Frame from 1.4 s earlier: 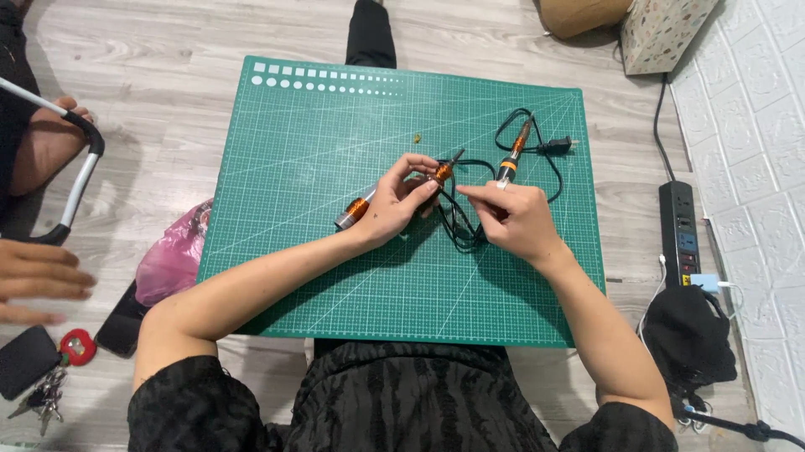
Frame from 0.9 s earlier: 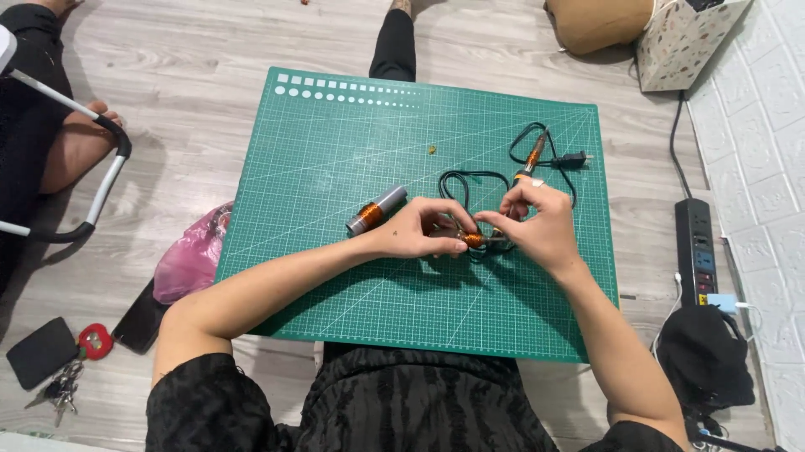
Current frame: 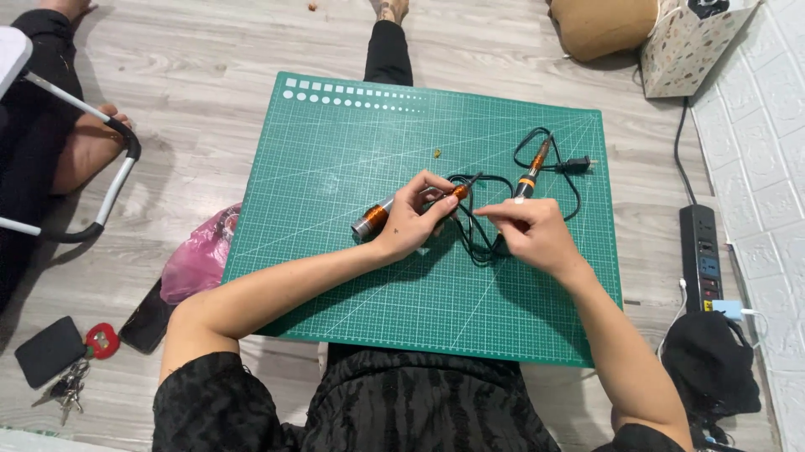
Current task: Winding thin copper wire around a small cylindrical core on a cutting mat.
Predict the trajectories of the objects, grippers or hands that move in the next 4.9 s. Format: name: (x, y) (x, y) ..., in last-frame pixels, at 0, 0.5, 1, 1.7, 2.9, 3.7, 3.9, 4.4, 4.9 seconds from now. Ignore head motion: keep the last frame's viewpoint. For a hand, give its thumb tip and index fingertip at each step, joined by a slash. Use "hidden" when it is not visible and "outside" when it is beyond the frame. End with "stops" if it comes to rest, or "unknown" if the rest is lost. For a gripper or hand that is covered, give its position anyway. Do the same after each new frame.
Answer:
black and orange precision screwdriver: (444, 200) (464, 239) (468, 239) (442, 205) (316, 95) (309, 83) (314, 88) (391, 258) (385, 166)
left hand: (453, 199)/(452, 189) (471, 245)/(479, 232) (476, 250)/(482, 234) (457, 201)/(456, 189) (310, 74)/(306, 73) (307, 68)/(304, 64) (307, 69)/(310, 62) (391, 263)/(436, 213) (406, 175)/(398, 171)
right hand: (492, 214)/(479, 215) (489, 213)/(505, 211) (487, 209)/(507, 218) (492, 233)/(483, 234) (523, 209)/(511, 195) (520, 192)/(512, 194) (528, 179)/(525, 182) (578, 150)/(569, 158) (607, 149)/(602, 155)

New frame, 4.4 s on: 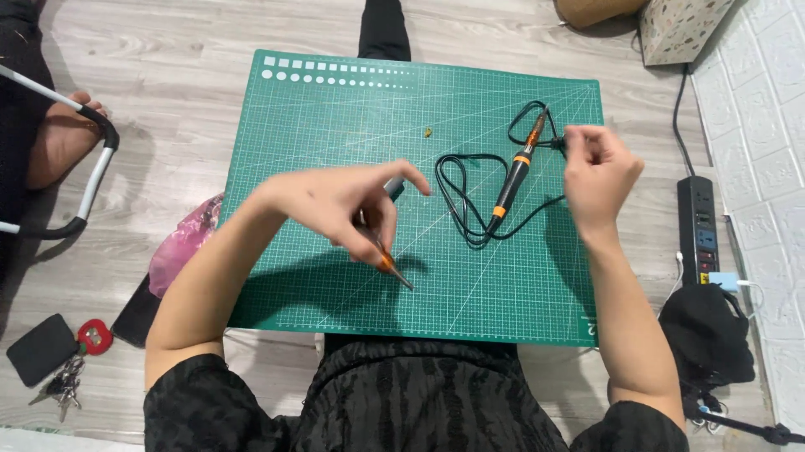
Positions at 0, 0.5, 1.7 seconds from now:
black and orange precision screwdriver: (375, 247) (367, 148) (369, 134)
left hand: (375, 252)/(422, 198) (390, 157)/(382, 154) (390, 135)/(387, 132)
right hand: (574, 126)/(564, 135) (604, 124)/(599, 131) (562, 135)/(557, 146)

